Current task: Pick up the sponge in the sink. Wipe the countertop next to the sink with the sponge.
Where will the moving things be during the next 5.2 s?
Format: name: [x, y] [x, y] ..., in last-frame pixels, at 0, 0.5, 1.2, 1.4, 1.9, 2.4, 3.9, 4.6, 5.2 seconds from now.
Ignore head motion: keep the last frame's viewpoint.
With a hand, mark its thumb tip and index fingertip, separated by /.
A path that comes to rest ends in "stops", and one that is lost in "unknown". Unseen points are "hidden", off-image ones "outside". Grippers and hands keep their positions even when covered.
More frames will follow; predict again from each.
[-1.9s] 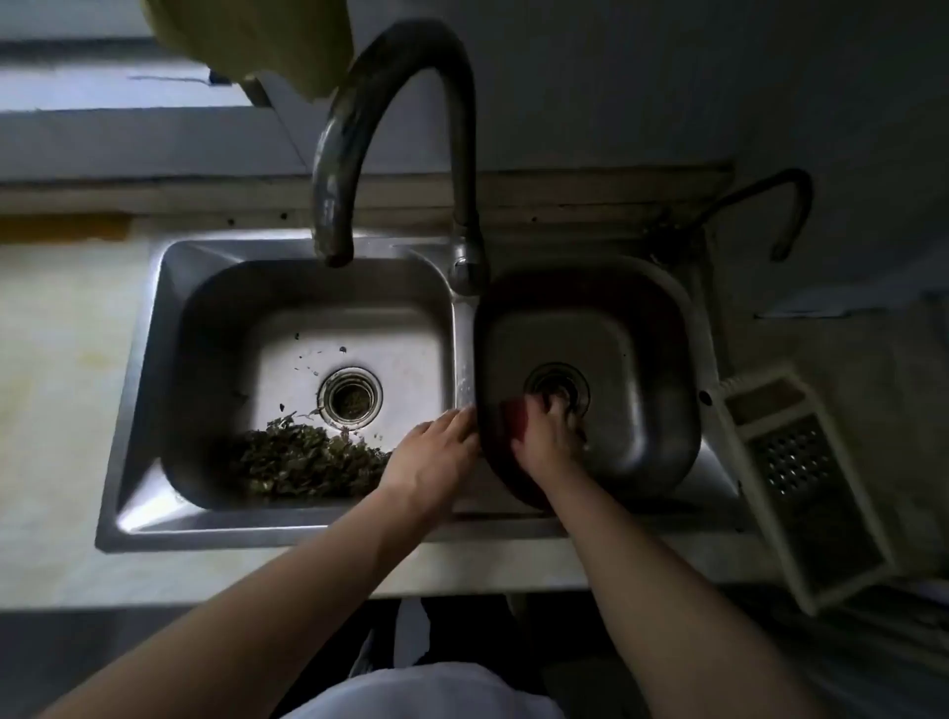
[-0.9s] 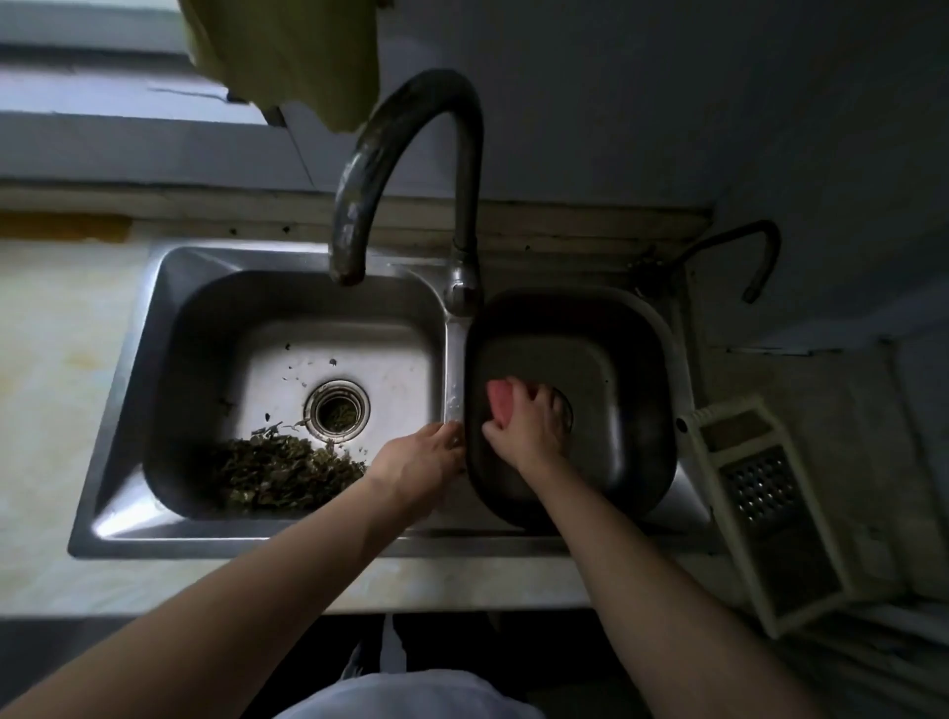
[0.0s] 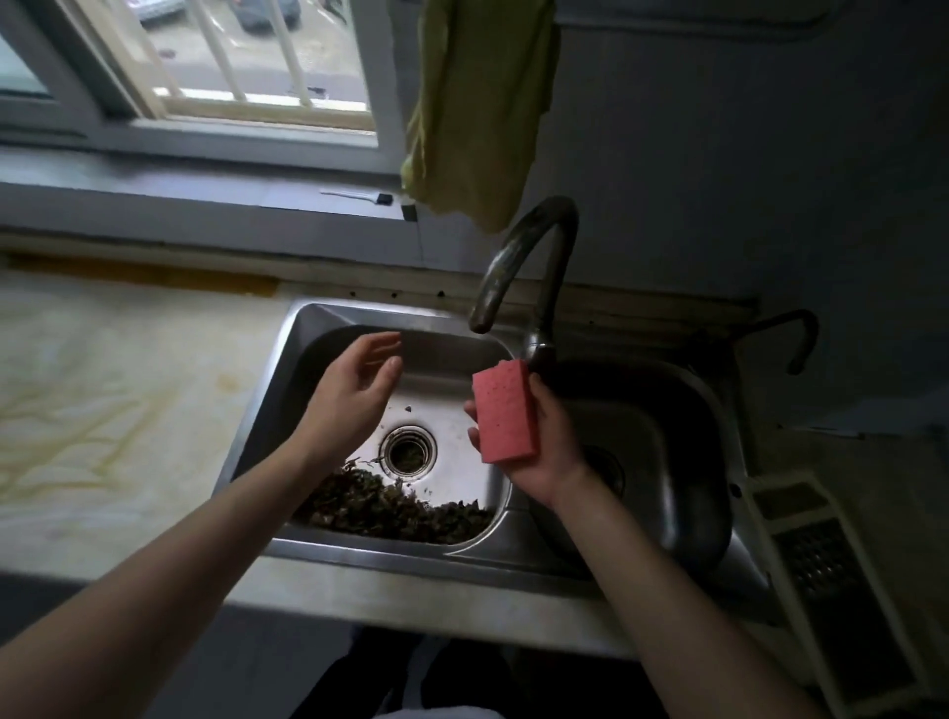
pink sponge: [503, 411] [373, 398] outside outside outside outside outside outside outside
left hand: [400, 359]/[402, 335] [241, 367]/[241, 333] outside outside outside outside outside outside outside
right hand: [522, 375]/[490, 375] [389, 354]/[351, 360] outside outside outside outside outside outside outside

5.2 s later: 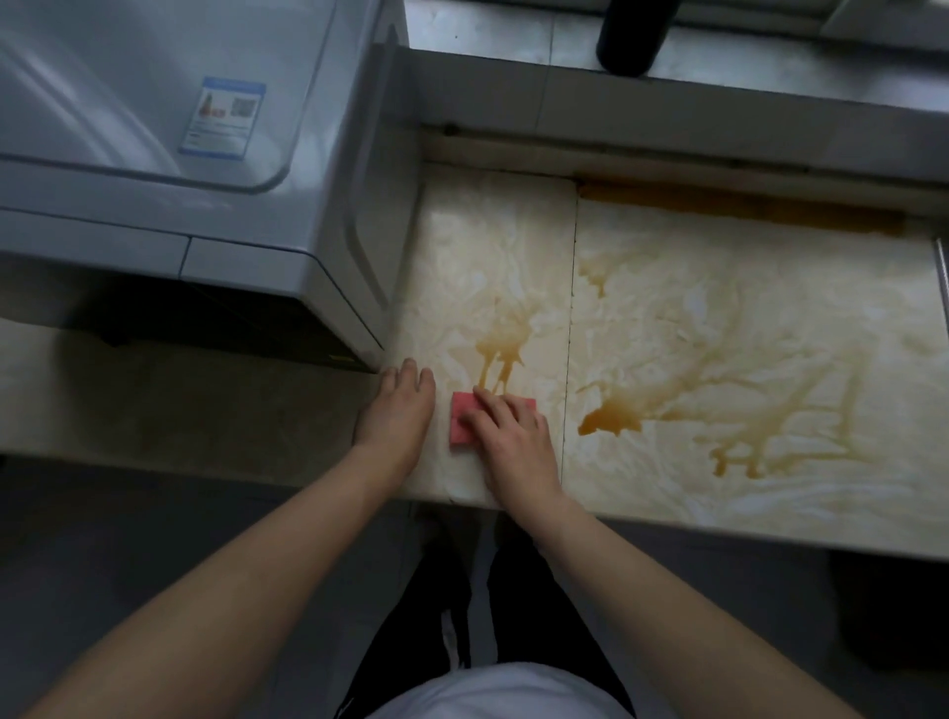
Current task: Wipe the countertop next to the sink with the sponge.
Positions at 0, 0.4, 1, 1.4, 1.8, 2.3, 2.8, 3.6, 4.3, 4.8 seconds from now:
pink sponge: [491, 420] [504, 343] [510, 240] [505, 248] [506, 327] [498, 423] [473, 463] [471, 296] [481, 232] [493, 345]
left hand: [409, 397]/[421, 364] [435, 376]/[449, 335] [434, 373]/[441, 362] [428, 374]/[437, 361] [414, 374]/[444, 323] [402, 434]/[403, 408] [381, 432]/[393, 403] [402, 392]/[416, 360] [398, 379]/[408, 366] [395, 375]/[402, 366]
right hand: [492, 457]/[468, 415] [498, 368]/[484, 330] [504, 261]/[496, 227] [487, 258]/[493, 237] [486, 341]/[491, 314] [479, 449]/[475, 419] [462, 486]/[455, 461] [461, 312]/[455, 286] [463, 245]/[468, 221] [477, 363]/[476, 329]

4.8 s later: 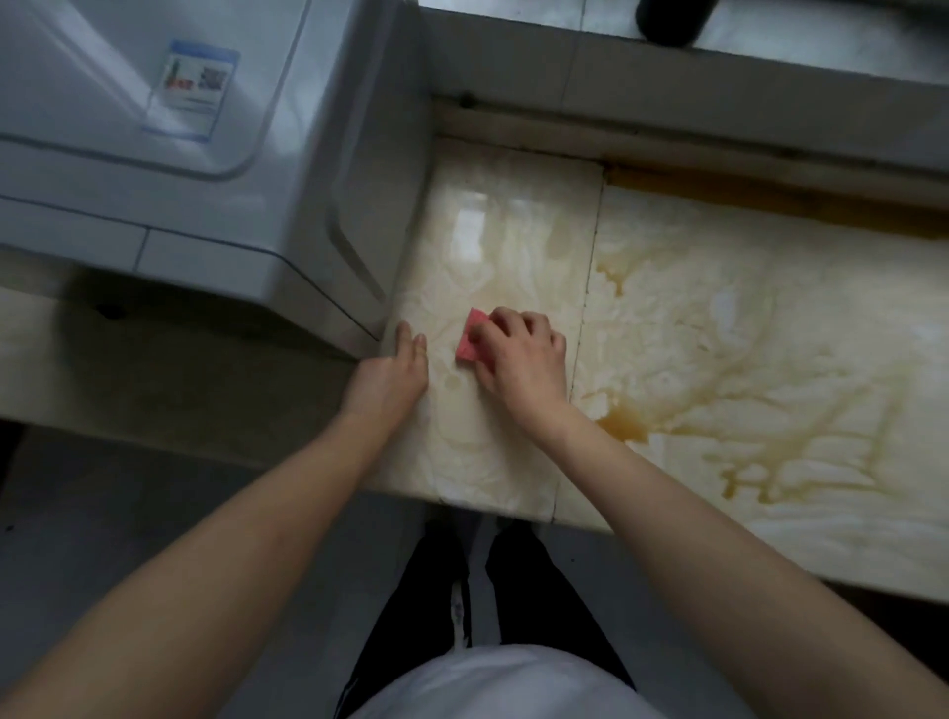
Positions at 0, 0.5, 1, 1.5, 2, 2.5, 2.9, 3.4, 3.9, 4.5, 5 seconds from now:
pink sponge: [497, 342] [513, 479] [529, 471] [560, 375] [588, 250] [592, 247] [587, 366] [589, 468] [610, 501] [632, 392] [642, 257]
left hand: [390, 369]/[402, 357] [426, 410]/[433, 394] [492, 403]/[490, 365] [493, 377]/[501, 306] [489, 339]/[525, 273] [485, 345]/[526, 273] [497, 349]/[521, 293] [516, 423]/[526, 400] [548, 443]/[554, 398] [534, 385]/[567, 322] [527, 401]/[570, 304]
right hand: [479, 361]/[480, 324] [495, 503]/[490, 468] [519, 487]/[510, 450] [549, 392]/[542, 359] [585, 274]/[570, 238] [583, 266]/[576, 235] [569, 385]/[570, 357] [566, 486]/[565, 455] [606, 543]/[587, 491] [635, 416]/[612, 383] [638, 279]/[625, 239]

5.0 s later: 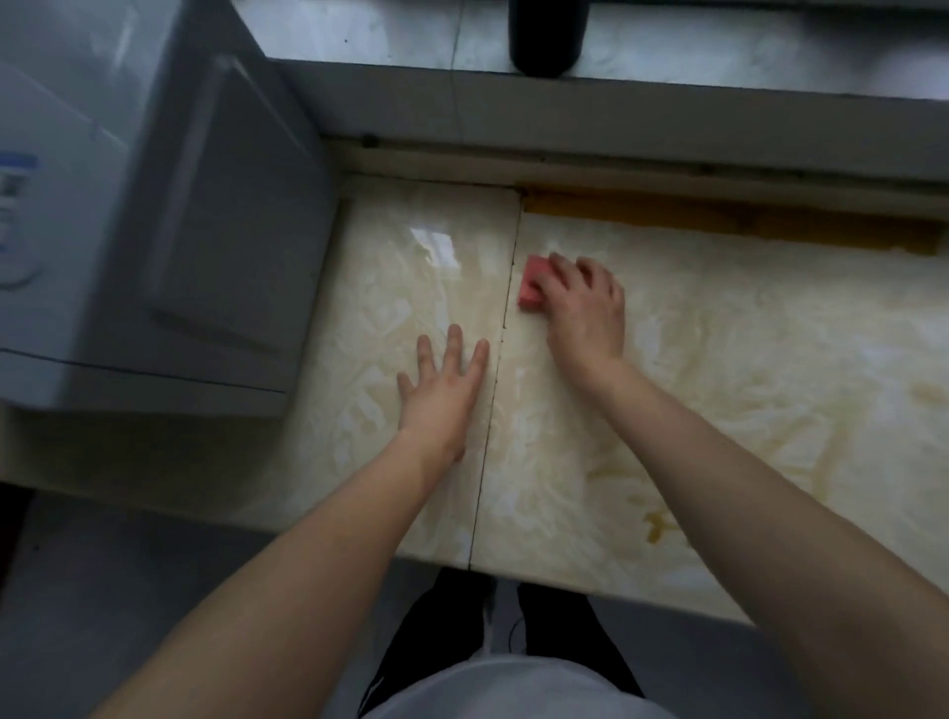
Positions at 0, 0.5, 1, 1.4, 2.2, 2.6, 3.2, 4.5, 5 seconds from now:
pink sponge: [559, 286] [558, 294] [569, 483] [577, 546] [631, 372] [640, 271] [641, 430] [679, 475] [703, 303]
left hand: [442, 442]/[482, 340] [445, 440]/[482, 335] [444, 433]/[482, 357] [517, 459]/[528, 404] [525, 444]/[563, 331] [525, 438]/[563, 324] [520, 439]/[563, 328] [590, 456]/[626, 341] [588, 453]/[621, 339]
right hand: [557, 309]/[541, 268] [546, 312]/[542, 276] [555, 515]/[547, 479] [574, 585]/[556, 543] [630, 388]/[604, 366] [636, 291]/[618, 260] [627, 458]/[621, 424] [677, 492]/[651, 465] [699, 325]/[684, 286]

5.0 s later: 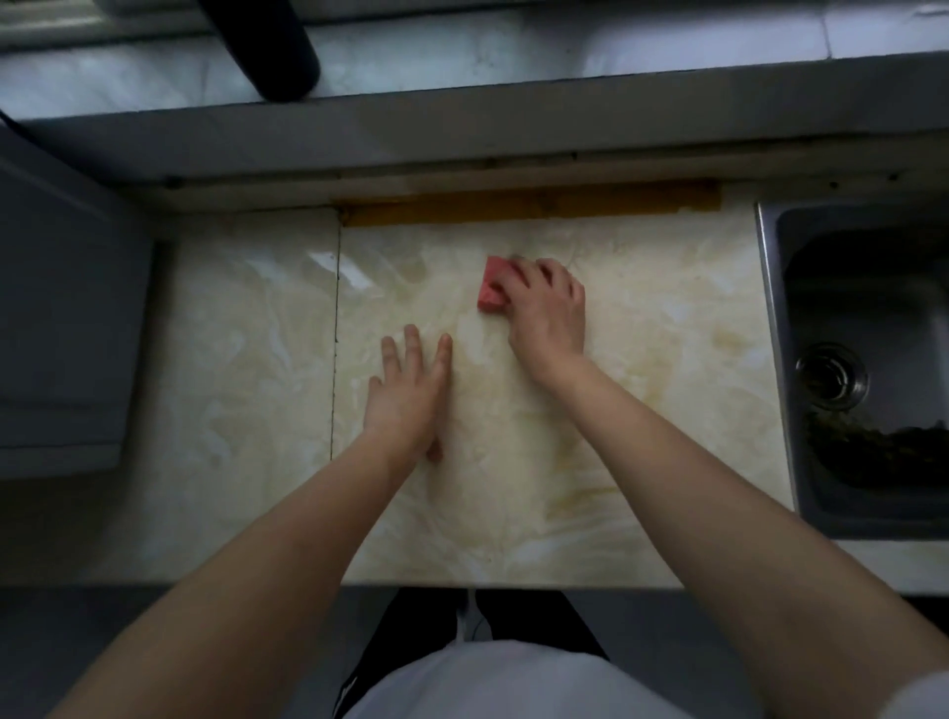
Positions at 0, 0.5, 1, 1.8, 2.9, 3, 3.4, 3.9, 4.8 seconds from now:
pink sponge: [519, 288] [528, 335] [541, 510] [568, 524] [577, 284] [581, 308] [610, 468] [647, 567] [652, 390]
left hand: [433, 449]/[442, 334] [433, 447]/[446, 331] [438, 512]/[442, 463] [490, 502]/[489, 442] [481, 429]/[504, 357] [481, 429]/[504, 356] [483, 450]/[507, 369] [563, 489]/[567, 406] [552, 487]/[570, 375]
right hand: [520, 309]/[499, 274] [525, 361]/[507, 326] [528, 540]/[516, 505] [574, 558]/[550, 526] [566, 298]/[560, 269] [570, 326]/[563, 295] [599, 499]/[590, 466] [641, 595]/[623, 564] [651, 415]/[629, 384]

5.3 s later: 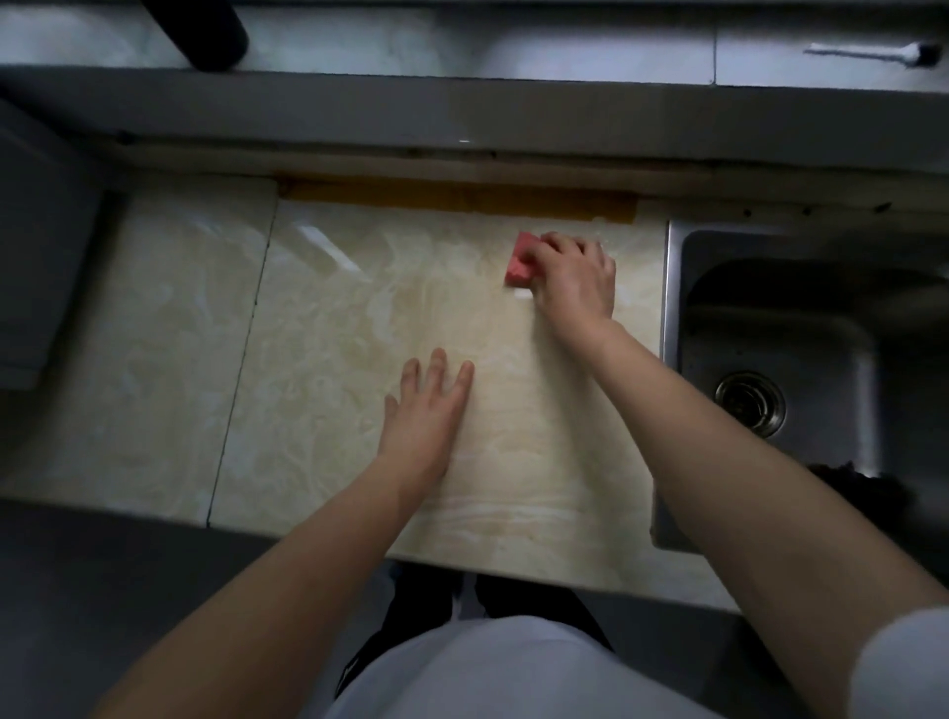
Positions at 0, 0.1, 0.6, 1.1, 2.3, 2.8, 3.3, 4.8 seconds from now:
pink sponge: [544, 264] [544, 265] [563, 410] [572, 552] [602, 284] [590, 307] [580, 413] [582, 341]
left hand: [425, 446]/[462, 360] [424, 451]/[462, 360] [431, 457]/[464, 362] [517, 445]/[522, 361] [510, 454]/[515, 336] [507, 450]/[516, 333] [519, 452]/[502, 350] [487, 431]/[478, 342]
right hand: [533, 279]/[526, 248] [531, 283]/[527, 252] [550, 434]/[544, 403] [560, 575]/[550, 543] [595, 304]/[582, 271] [567, 312]/[571, 292] [560, 425]/[573, 398] [570, 361]/[567, 336]

